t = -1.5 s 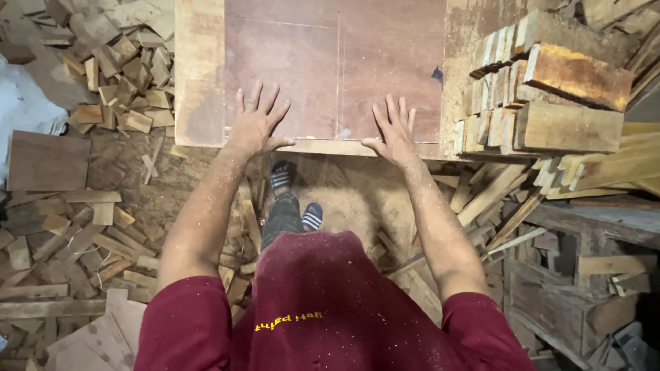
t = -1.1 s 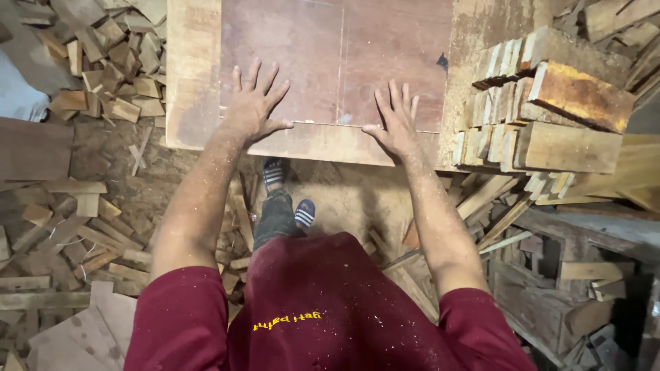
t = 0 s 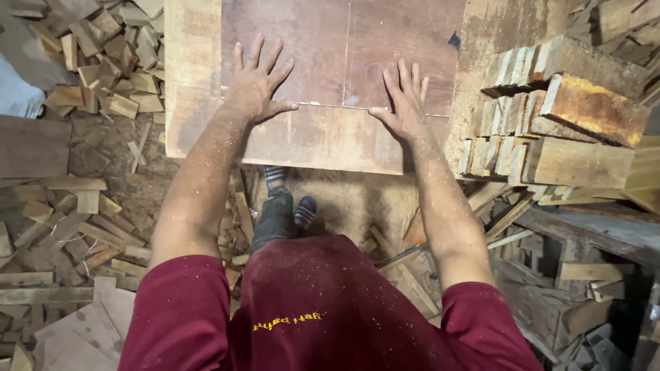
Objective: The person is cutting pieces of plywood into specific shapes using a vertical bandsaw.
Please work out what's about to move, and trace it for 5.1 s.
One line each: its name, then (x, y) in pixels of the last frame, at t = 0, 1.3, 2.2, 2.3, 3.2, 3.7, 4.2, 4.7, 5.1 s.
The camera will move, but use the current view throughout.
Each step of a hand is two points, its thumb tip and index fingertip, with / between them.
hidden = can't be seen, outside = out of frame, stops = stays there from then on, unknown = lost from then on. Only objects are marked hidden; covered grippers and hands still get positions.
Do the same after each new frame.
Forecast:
plywood piece with a curved edge: (286, 26) (281, 339) (278, 350) outside (324, 349) (184, 187) (180, 117) (168, 106) (146, 164)
plywood panel with a black mark: (402, 46) (392, 268) (392, 285) (399, 291) (408, 292) (375, 246) (373, 110) (358, 70) (323, 60)
left hand: (295, 110)/(292, 61) (217, 257)/(190, 242) (223, 320)/(228, 299) (234, 344)/(235, 315) (215, 306)/(214, 285) (184, 222)/(170, 208) (164, 187)/(159, 169) (184, 197)/(174, 182) (221, 221)/(212, 206)
right hand: (369, 114)/(387, 69) (357, 303)/(358, 285) (356, 305)/(356, 285) (356, 306)/(358, 284) (369, 298)/(366, 277) (391, 255)/(366, 246) (391, 183)/(402, 143) (369, 156)/(372, 120) (364, 138)/(355, 107)

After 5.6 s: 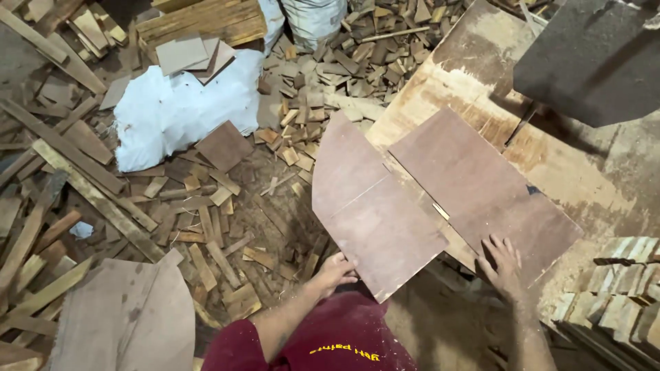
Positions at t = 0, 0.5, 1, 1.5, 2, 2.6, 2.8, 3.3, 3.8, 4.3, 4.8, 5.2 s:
plywood piece with a curved edge: (369, 209) (387, 226) (655, 280) outside stops
plywood panel with a black mark: (495, 206) (499, 227) (503, 212) (503, 212) (499, 233) (500, 233) (499, 226) (502, 221) (501, 219) (503, 217) (505, 212) (511, 207)
left hand: (356, 263)/(357, 255) (370, 274)/(373, 275) (508, 298)/(520, 273) (390, 203)/(386, 187) (398, 186)/(392, 161) (390, 217)/(389, 187) (395, 210)/(393, 186) (397, 204)/(393, 180) (396, 204)/(392, 180) (397, 203)/(393, 178) (402, 198)/(398, 173) (410, 191)/(407, 167)
right hand: (479, 259)/(485, 239) (482, 264)/(486, 251) (592, 364)/(600, 347) (579, 343)/(569, 324) (467, 342)/(485, 337) (464, 275)/(491, 261) (467, 269)/(493, 253) (468, 263)/(495, 247) (468, 262)/(493, 247) (468, 260)/(495, 245) (472, 255)/(498, 240) (480, 248)/(506, 233)

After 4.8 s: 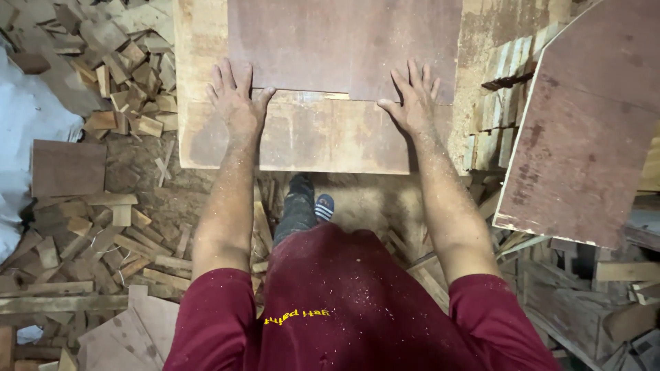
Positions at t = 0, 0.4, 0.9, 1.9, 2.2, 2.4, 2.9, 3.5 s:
plywood panel with a black mark: (382, 39) (385, 28) (389, 14) outside outside outside (406, 73) (419, 93)
plain square plywood piece: hidden hidden hidden outside outside outside (248, 75) (178, 149)
left hand: (274, 92)/(249, 65) (278, 77)/(254, 49) (279, 53)/(254, 25) outside outside outside (254, 149)/(235, 128) (151, 201)/(156, 191)
right hand: (379, 104)/(395, 71) (382, 90)/(400, 56) (387, 67)/(404, 32) (385, 22)/outside (386, 14)/outside (387, 7)/outside (377, 135)/(395, 102) (391, 139)/(407, 109)

